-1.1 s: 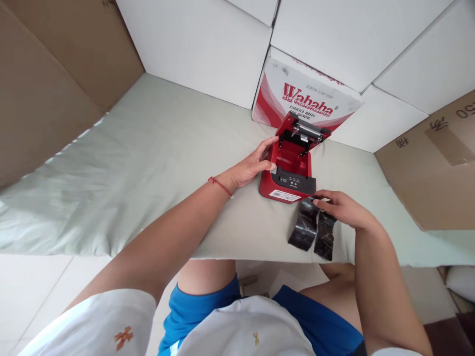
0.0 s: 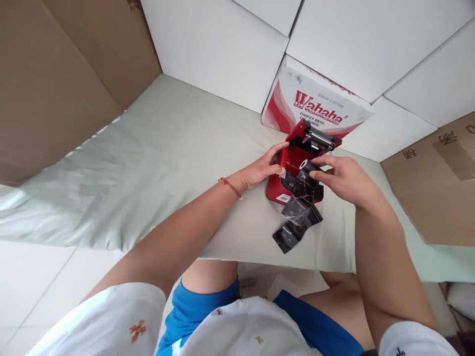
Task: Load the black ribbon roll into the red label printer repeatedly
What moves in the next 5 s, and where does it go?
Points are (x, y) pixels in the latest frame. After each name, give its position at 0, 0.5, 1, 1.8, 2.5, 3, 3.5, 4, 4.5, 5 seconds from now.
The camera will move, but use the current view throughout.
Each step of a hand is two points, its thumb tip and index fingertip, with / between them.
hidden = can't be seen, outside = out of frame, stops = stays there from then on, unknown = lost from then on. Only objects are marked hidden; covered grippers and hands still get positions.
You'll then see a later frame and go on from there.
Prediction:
black ribbon roll: (310, 170) (298, 171) stops
left hand: (286, 172)/(292, 144) (286, 171)/(291, 145) (286, 173)/(291, 146) (300, 207)/(302, 154) (298, 208)/(309, 163) (300, 206)/(311, 162) (298, 207)/(308, 164) (284, 182)/(282, 144) (282, 180)/(280, 137) (281, 179)/(281, 139)
right hand: (310, 173)/(306, 169) (296, 174)/(290, 169) (308, 205)/(298, 197) (361, 144)/(342, 137) (321, 185)/(311, 175) (297, 198)/(307, 172) (298, 198)/(305, 177) (309, 206)/(302, 193) stops

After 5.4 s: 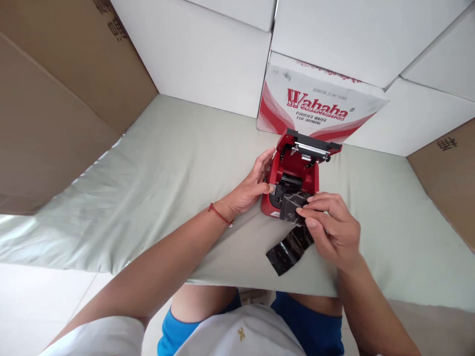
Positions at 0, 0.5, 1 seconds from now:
black ribbon roll: (291, 182) (295, 178) (354, 185)
right hand: (309, 217)/(296, 214) (295, 182)/(288, 177) (347, 195)/(342, 181)

